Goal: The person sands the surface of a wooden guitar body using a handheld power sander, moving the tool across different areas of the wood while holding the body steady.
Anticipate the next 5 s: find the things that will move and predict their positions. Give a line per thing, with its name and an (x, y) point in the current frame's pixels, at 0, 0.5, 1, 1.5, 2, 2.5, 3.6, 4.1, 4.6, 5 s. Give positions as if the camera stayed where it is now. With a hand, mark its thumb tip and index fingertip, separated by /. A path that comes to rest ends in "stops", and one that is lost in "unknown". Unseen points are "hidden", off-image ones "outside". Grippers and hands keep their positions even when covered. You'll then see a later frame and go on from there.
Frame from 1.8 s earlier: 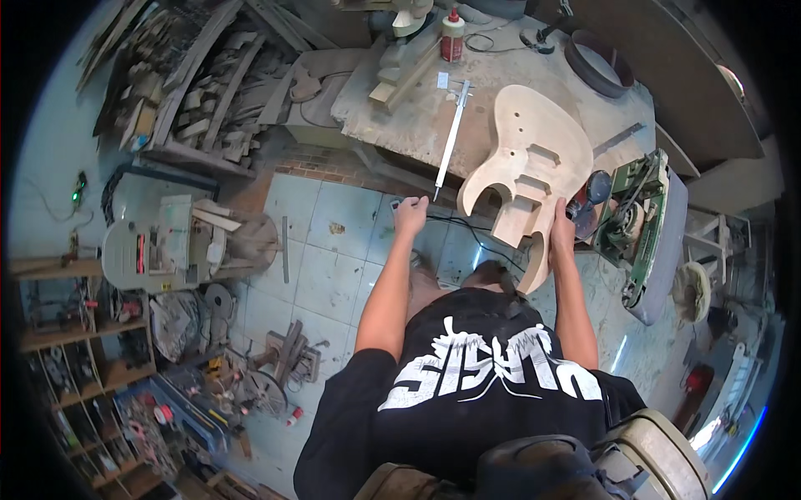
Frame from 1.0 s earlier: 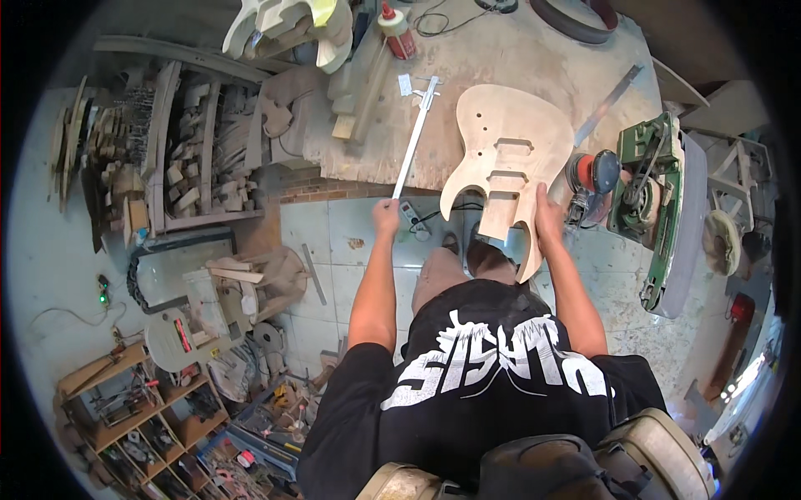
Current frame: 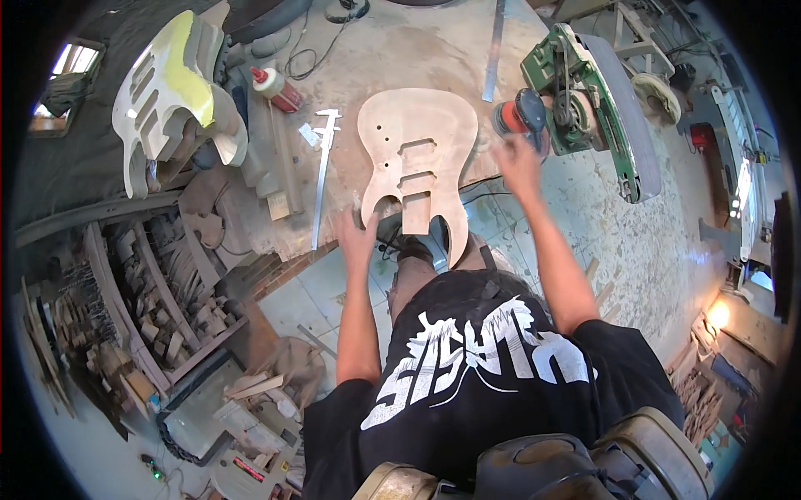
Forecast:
unfinished wooden guitar body: (417, 165) (408, 168) (408, 163) (404, 183) (414, 185) stops
orange and black orbital sander: (522, 116) (517, 120) (544, 172) (527, 205) (501, 179) (487, 171) (474, 148) (480, 135) (471, 125) (452, 119)
left hand: (367, 212)/(348, 206) (365, 218)/(348, 203) (363, 212)/(350, 197) (342, 214)/(336, 199) (366, 169)/(360, 176) (367, 169)/(362, 175) (368, 170)/(365, 177) stops
right hand: (491, 146)/(503, 141) (512, 114)/(520, 88) (545, 173)/(554, 140) (529, 219)/(535, 180) (509, 193)/(507, 158) (497, 187)/(494, 151) (484, 157)/(483, 123) (490, 142)/(490, 110) (482, 131)/(479, 98) (463, 122)/(456, 88)

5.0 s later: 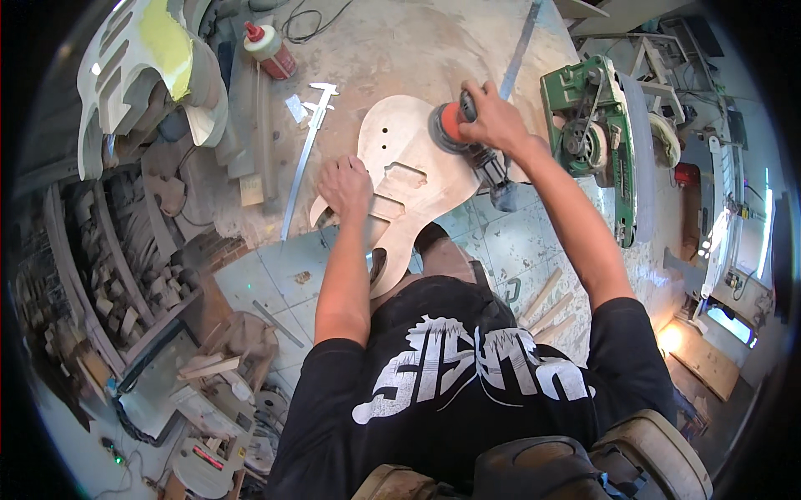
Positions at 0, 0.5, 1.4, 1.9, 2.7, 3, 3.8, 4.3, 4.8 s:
orange and black orbital sander: (458, 124) (448, 134) (482, 181) (453, 187) (434, 203) (455, 167) (424, 195) (457, 170) (471, 157)
right hand: (465, 126)/(465, 87) (455, 143)/(450, 107) (488, 199)/(491, 161) (464, 210)/(461, 173) (446, 229)/(438, 192) (464, 180)/(468, 140) (432, 216)/(430, 174) (461, 180)/(472, 143) (475, 164)/(488, 128)

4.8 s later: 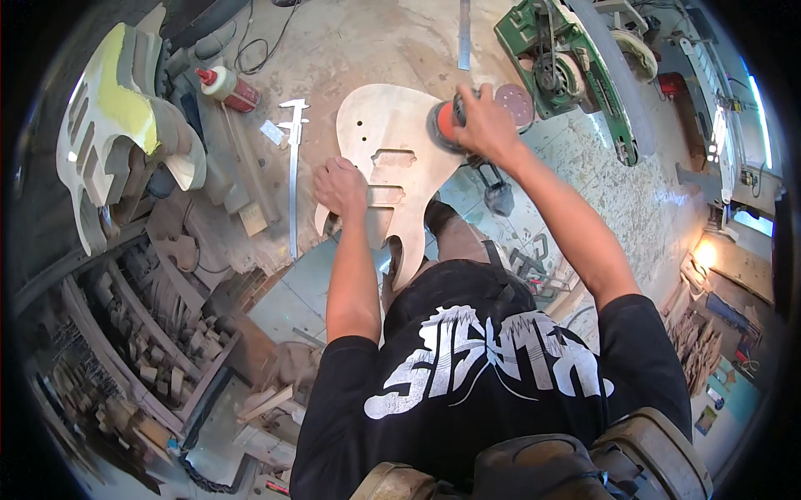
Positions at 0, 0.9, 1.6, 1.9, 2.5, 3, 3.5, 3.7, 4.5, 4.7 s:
orange and black orbital sander: (453, 122) (474, 142) (485, 170) (462, 158) (467, 148) (477, 135) (486, 121) (471, 124) (471, 109) (461, 107)
right hand: (459, 129)/(459, 90) (483, 148)/(486, 112) (493, 189)/(487, 155) (480, 177)/(468, 143) (480, 164)/(472, 129) (488, 149)/(481, 112) (490, 132)/(485, 96) (481, 133)/(474, 99) (480, 117)/(470, 86) (473, 113)/(459, 82)

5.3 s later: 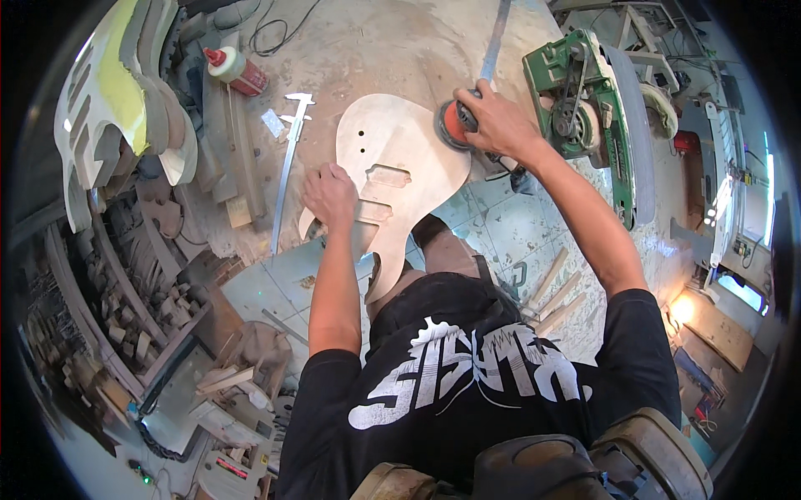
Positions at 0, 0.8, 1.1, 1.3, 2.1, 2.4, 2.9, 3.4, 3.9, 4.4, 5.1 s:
orange and black orbital sander: (461, 122) (440, 114) (428, 120) (467, 115) (459, 165) (463, 209) (457, 215) (459, 200) (477, 193) (465, 184) (470, 141)
right hand: (474, 129)/(460, 94) (453, 119)/(435, 86) (442, 129)/(422, 97) (473, 123)/(463, 87) (473, 180)/(469, 145) (474, 234)/(465, 200) (466, 239)/(459, 202) (468, 222)/(466, 185) (484, 210)/(483, 174) (475, 204)/(469, 167) (478, 149)/(479, 111)

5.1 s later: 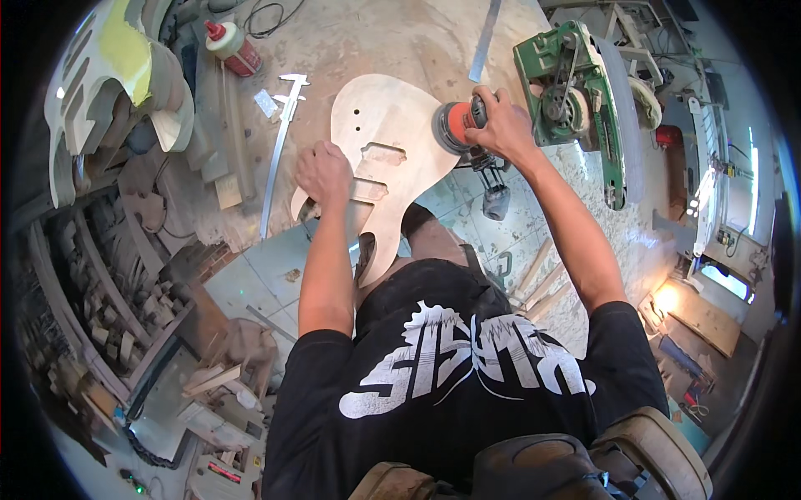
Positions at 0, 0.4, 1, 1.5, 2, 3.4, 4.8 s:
orange and black orbital sander: (463, 124) (427, 172) (421, 212) (418, 222) (400, 220) (413, 209) (439, 187)
right hand: (471, 131)/(472, 95) (445, 195)/(432, 158) (436, 237)/(422, 204) (434, 246)/(417, 216) (421, 248)/(401, 220) (434, 241)/(416, 210) (449, 212)/(447, 176)

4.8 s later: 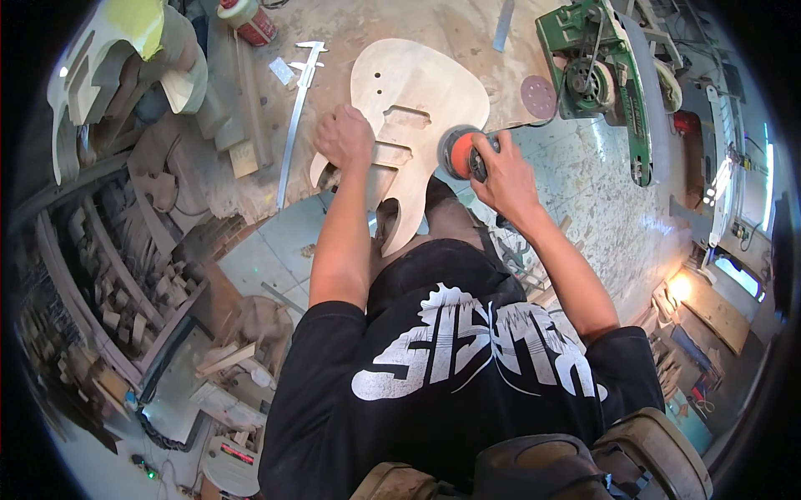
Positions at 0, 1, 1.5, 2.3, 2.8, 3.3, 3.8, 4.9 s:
orange and black orbital sander: (467, 154) (488, 107) (486, 92) (436, 75) (380, 69) (445, 54) (457, 88) (506, 134)
right hand: (477, 181)/(475, 143) (495, 125)/(499, 85) (495, 100)/(499, 63) (452, 78)/(433, 41) (393, 75)/(364, 45) (455, 55)/(446, 20) (472, 94)/(463, 58) (516, 151)/(518, 113)

